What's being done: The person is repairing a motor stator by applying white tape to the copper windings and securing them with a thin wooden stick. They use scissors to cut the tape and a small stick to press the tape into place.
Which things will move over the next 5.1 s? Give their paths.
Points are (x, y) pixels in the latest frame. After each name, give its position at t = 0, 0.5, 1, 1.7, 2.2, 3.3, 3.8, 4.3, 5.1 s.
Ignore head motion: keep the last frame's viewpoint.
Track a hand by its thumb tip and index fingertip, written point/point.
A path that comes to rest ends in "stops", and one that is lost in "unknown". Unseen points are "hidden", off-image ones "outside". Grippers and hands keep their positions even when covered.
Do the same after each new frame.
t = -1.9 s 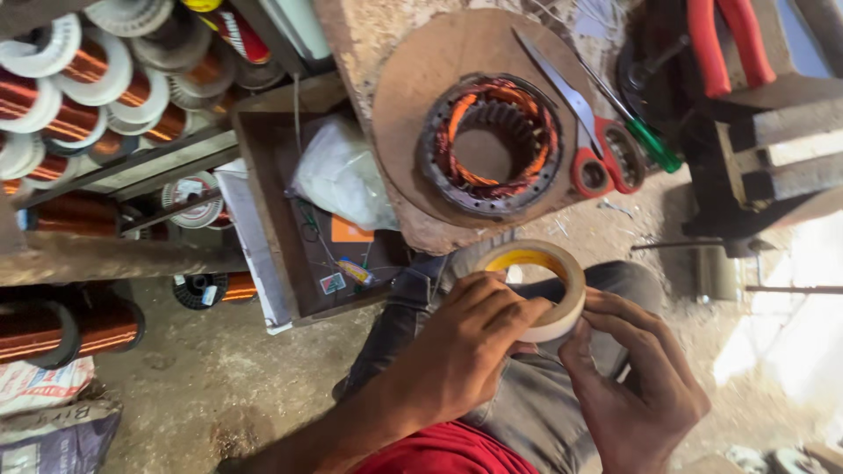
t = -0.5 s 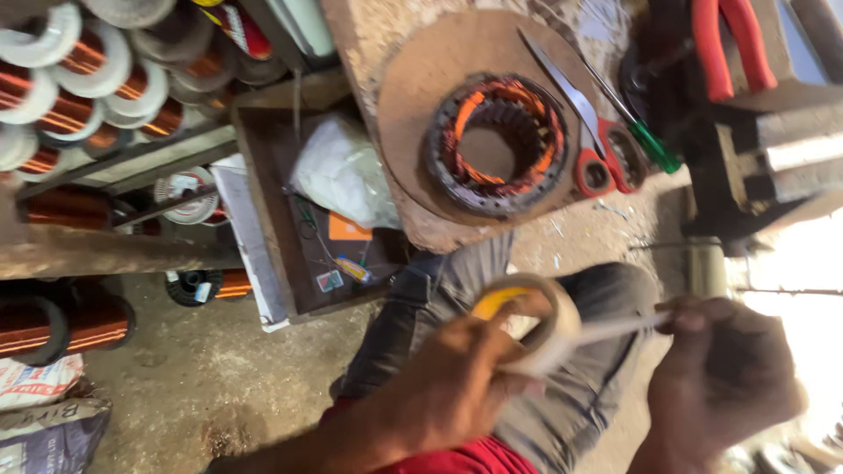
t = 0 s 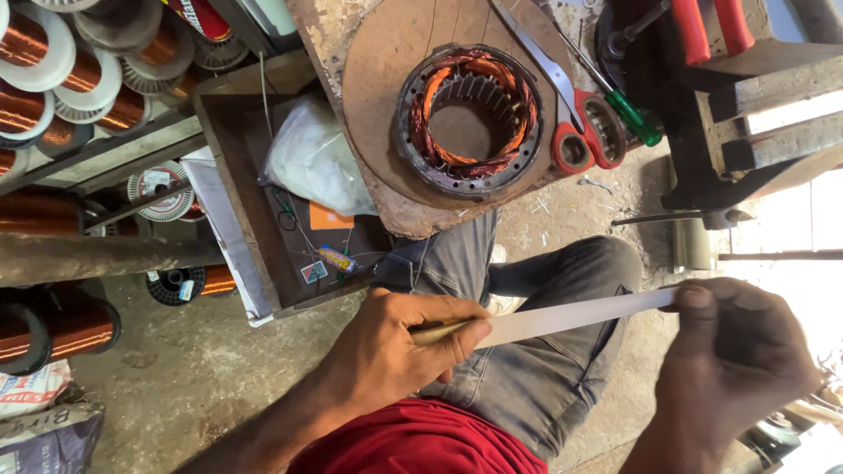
roll of masking tape: (441, 333) (411, 287) (419, 303) (414, 324) stops
strip of white tape: (580, 313) (484, 295) (455, 295) (538, 244) (497, 226) (487, 206) (481, 211) (445, 170) (438, 160)
left hand: (484, 332)/(488, 323) (445, 302)/(449, 286) (440, 297)/(440, 289) (375, 220)/(366, 187) outside (459, 170)/(492, 145) outside (430, 201)/(487, 47) (424, 149)/(481, 35)
right hand: (691, 284)/(704, 288) (495, 306)/(504, 253) (457, 311)/(451, 292) (540, 266)/(550, 238) (524, 253)/(519, 215) (506, 223)/(514, 207) (494, 229)/(512, 201) (452, 188)/(516, 131) (432, 167)/(497, 127)

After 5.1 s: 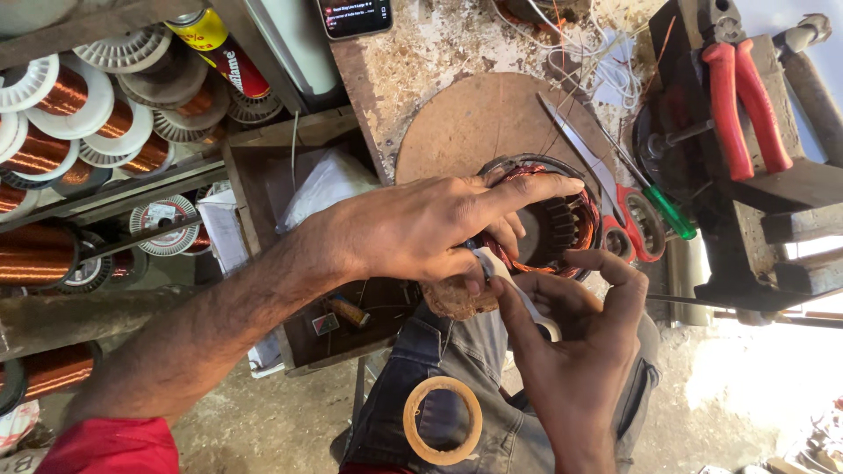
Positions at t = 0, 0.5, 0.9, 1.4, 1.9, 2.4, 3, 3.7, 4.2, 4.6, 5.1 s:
strip of white tape: (520, 296) (535, 295) (543, 288) (567, 289) (562, 285) (542, 277) (569, 280) (521, 279) stops
left hand: (490, 265)/(573, 177) (494, 235)/(540, 235) (481, 228)/(516, 258) (536, 288)/(562, 252) (505, 272)/(541, 264) (537, 290)/(542, 266) (553, 268)/(534, 264) (409, 194)/(410, 163) unknown
right hand: (501, 289)/(575, 258) (558, 329)/(633, 295) (590, 328)/(688, 273) (593, 304)/(695, 236) (584, 296)/(669, 254) (580, 266)/(594, 211) (606, 275)/(622, 234) (680, 341)/(652, 336) (650, 347)/(663, 345) (628, 327)/(632, 311) (548, 294)/(539, 268)

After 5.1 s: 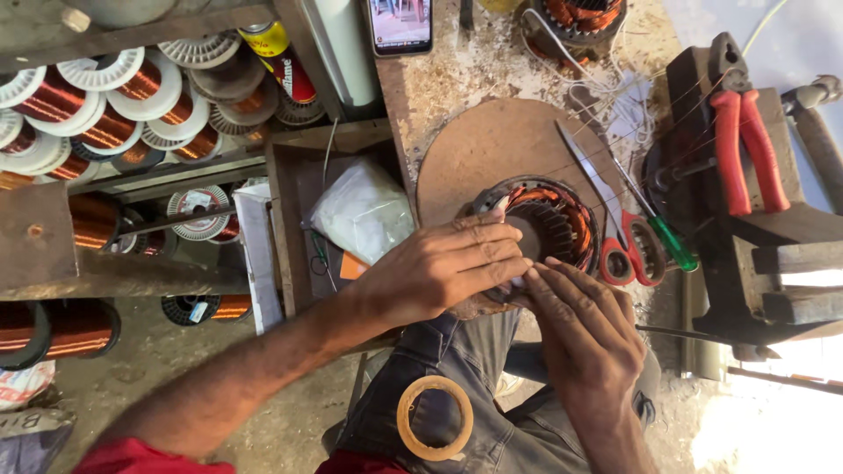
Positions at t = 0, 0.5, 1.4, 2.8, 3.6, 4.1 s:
roll of masking tape: (435, 417) (435, 417) (435, 417) (469, 404) (477, 393) (439, 416)
strip of white tape: (514, 280) (524, 284) (588, 275) (597, 272) stops
strip of white tape: hidden hidden hidden hidden (539, 403) (569, 413)
left hand: (496, 275)/(526, 259) (500, 276)/(518, 264) (525, 288)/(539, 239) (432, 441)/(445, 407) (493, 428)/(488, 359) (478, 422)/(482, 416)
right hand: (540, 297)/(533, 269) (561, 295)/(543, 278) (542, 309)/(542, 296) (520, 408)/(502, 364) (590, 392)/(595, 387) (680, 388)/(681, 390)

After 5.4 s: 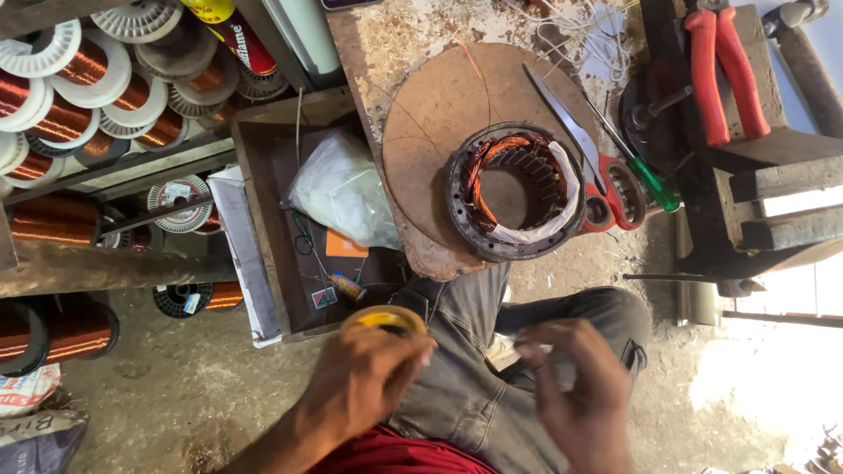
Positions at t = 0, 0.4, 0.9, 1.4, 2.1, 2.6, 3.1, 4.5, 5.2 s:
roll of masking tape: (385, 329) (429, 392) (424, 380) stops
motor stator with copper windings: (515, 191) (515, 191) (515, 188) (523, 187) (489, 182) (484, 185) (485, 183) stops
strip of white tape: (503, 350) (523, 254) (534, 251) (571, 265) (516, 246) (481, 236) (503, 229) (471, 224) (484, 223)
left hand: (425, 362)/(427, 344) (465, 365)/(460, 338) (514, 255)/(529, 132) (496, 223)/(511, 227) (496, 242)/(500, 215) (440, 204)/(467, 214) (479, 241)/(489, 218) (445, 220)/(465, 200) (446, 208)/(468, 203)
right hand: (519, 343)/(524, 336) (543, 271)/(538, 229) (514, 247)/(584, 175) (586, 285)/(673, 210) (567, 282)/(582, 253) (518, 254)/(524, 236) (529, 223)/(517, 188) (500, 235)/(480, 200) (523, 222)/(489, 206)

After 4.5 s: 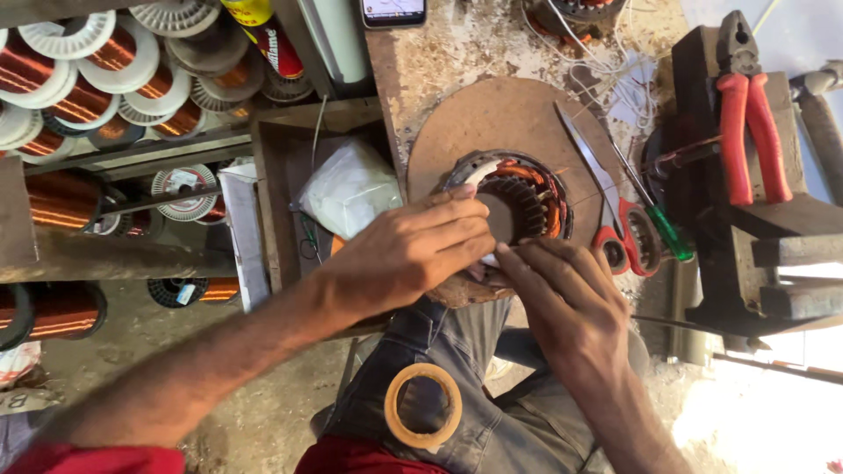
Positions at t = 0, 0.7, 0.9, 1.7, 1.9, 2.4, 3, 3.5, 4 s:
motor stator with copper windings: (504, 219) (507, 218) (509, 218) (532, 235) (533, 235) (525, 228) stops
red-handled scissors: (613, 204) (613, 204) (613, 204) (613, 204) (613, 204) (613, 204) (613, 204) (613, 204) (613, 279)
strip of white tape: (489, 261) (499, 262) (506, 260) (581, 258) (584, 253) (578, 235) (576, 237) (544, 272) (544, 272)
left hand: (466, 257)/(488, 239) (468, 245)/(490, 242) (480, 250)/(490, 243) (476, 274)/(506, 253) (477, 256)/(489, 236) (551, 151)/(546, 157) unknown
right hand: (520, 279)/(506, 244) (543, 266)/(512, 248) (563, 263)/(527, 242) (509, 281)/(514, 259) (503, 277)/(514, 266) (482, 248)/(499, 254) (483, 244)/(504, 252) (620, 272)/(631, 252) (621, 331)/(624, 319)

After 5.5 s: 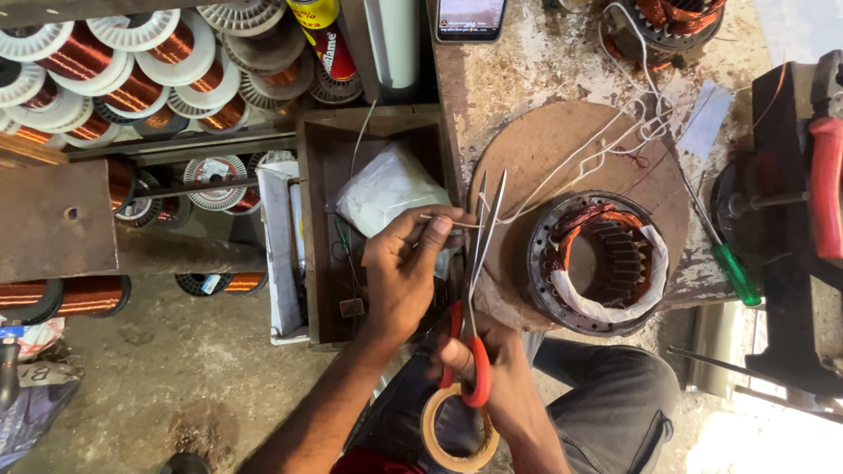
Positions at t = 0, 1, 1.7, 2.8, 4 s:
red-handled scissors: (470, 292) (478, 324) (689, 385) (650, 414) (684, 246)
long white cord: (599, 147) (598, 153) (618, 145) (583, 149) (605, 151)
short thin white stick: hidden (456, 217) (505, 262) hidden (489, 327)
left hand: (443, 219)/(458, 212) (468, 229)/(468, 205) (518, 285)/(528, 286) (462, 82)/(456, 71) (477, 307)/(500, 301)
right hand: (444, 349)/(442, 347) (445, 369)/(463, 376) (602, 413)/(628, 390) (582, 400)/(572, 374) (539, 321)/(576, 274)

